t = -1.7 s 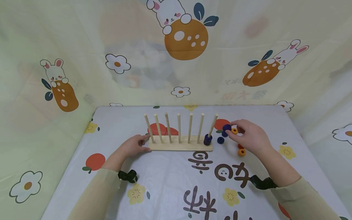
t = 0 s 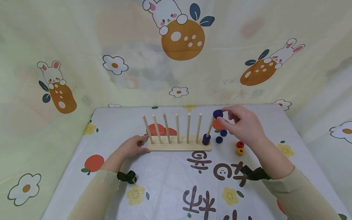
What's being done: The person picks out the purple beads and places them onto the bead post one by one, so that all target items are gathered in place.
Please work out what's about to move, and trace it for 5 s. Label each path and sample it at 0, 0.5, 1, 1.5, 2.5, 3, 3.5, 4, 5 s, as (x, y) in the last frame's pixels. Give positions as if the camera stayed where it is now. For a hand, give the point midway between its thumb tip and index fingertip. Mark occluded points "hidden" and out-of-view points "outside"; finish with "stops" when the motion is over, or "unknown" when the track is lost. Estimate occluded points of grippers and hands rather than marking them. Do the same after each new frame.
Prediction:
purple bead: (218, 114) (215, 114) (214, 114) (214, 116) (207, 135) stops
right hand: (223, 116) (219, 114) (218, 115) (218, 116) (219, 117) (219, 118) (222, 120) (225, 124) (224, 133)

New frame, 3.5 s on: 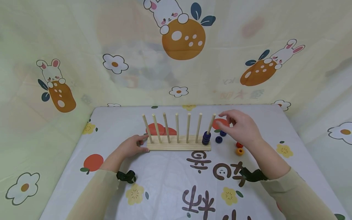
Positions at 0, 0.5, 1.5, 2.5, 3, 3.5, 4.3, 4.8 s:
purple bead: (219, 139) (219, 139) (219, 139) (218, 139) (219, 139) (218, 137) (218, 132) (219, 129)
right hand: (223, 120) (225, 124) (224, 133) (224, 138) (224, 139) (223, 137) (224, 134) (224, 131)

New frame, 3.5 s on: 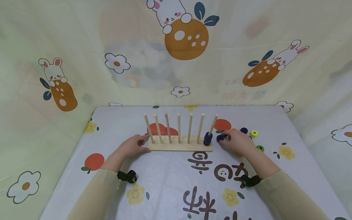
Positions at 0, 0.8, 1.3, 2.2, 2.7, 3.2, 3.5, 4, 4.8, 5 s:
purple bead: (220, 138) (220, 133) (221, 130) (223, 119) (223, 114) (222, 114) (220, 114) (218, 115) stops
right hand: (225, 138) (226, 135) (226, 132) (228, 121) (229, 116) (227, 116) (225, 115) (222, 116) stops

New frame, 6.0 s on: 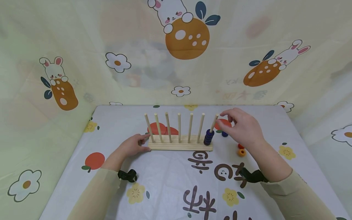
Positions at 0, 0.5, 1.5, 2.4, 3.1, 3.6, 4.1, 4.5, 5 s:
purple bead: (224, 134) (224, 134) (224, 134) (224, 134) (224, 133) (224, 132) (224, 130) (224, 129) (223, 127)
right hand: (223, 119) (224, 120) (228, 124) (228, 131) (230, 133) (230, 134) (229, 132) (229, 131) (228, 129)

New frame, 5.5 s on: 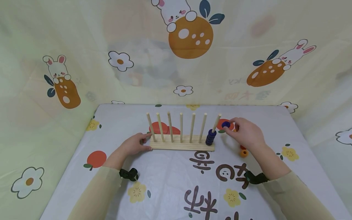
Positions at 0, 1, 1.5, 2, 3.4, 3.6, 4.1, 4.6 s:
purple bead: (226, 125) (228, 118) (230, 114) (227, 114) (219, 116) (220, 116) (219, 116) (213, 130)
right hand: (231, 126) (233, 120) (235, 117) (232, 116) (225, 117) stops

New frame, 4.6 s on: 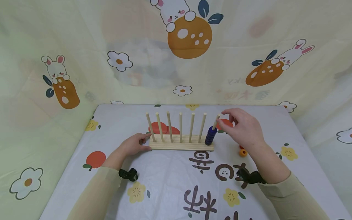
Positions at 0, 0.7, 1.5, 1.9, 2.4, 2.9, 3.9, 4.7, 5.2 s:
purple bead: hidden hidden hidden (249, 140) (249, 140) (250, 139) (250, 138) (252, 132) (248, 128)
right hand: (224, 117) (229, 119) (243, 126) (250, 132) (257, 138) (254, 139) (254, 139) (254, 134) (251, 130)

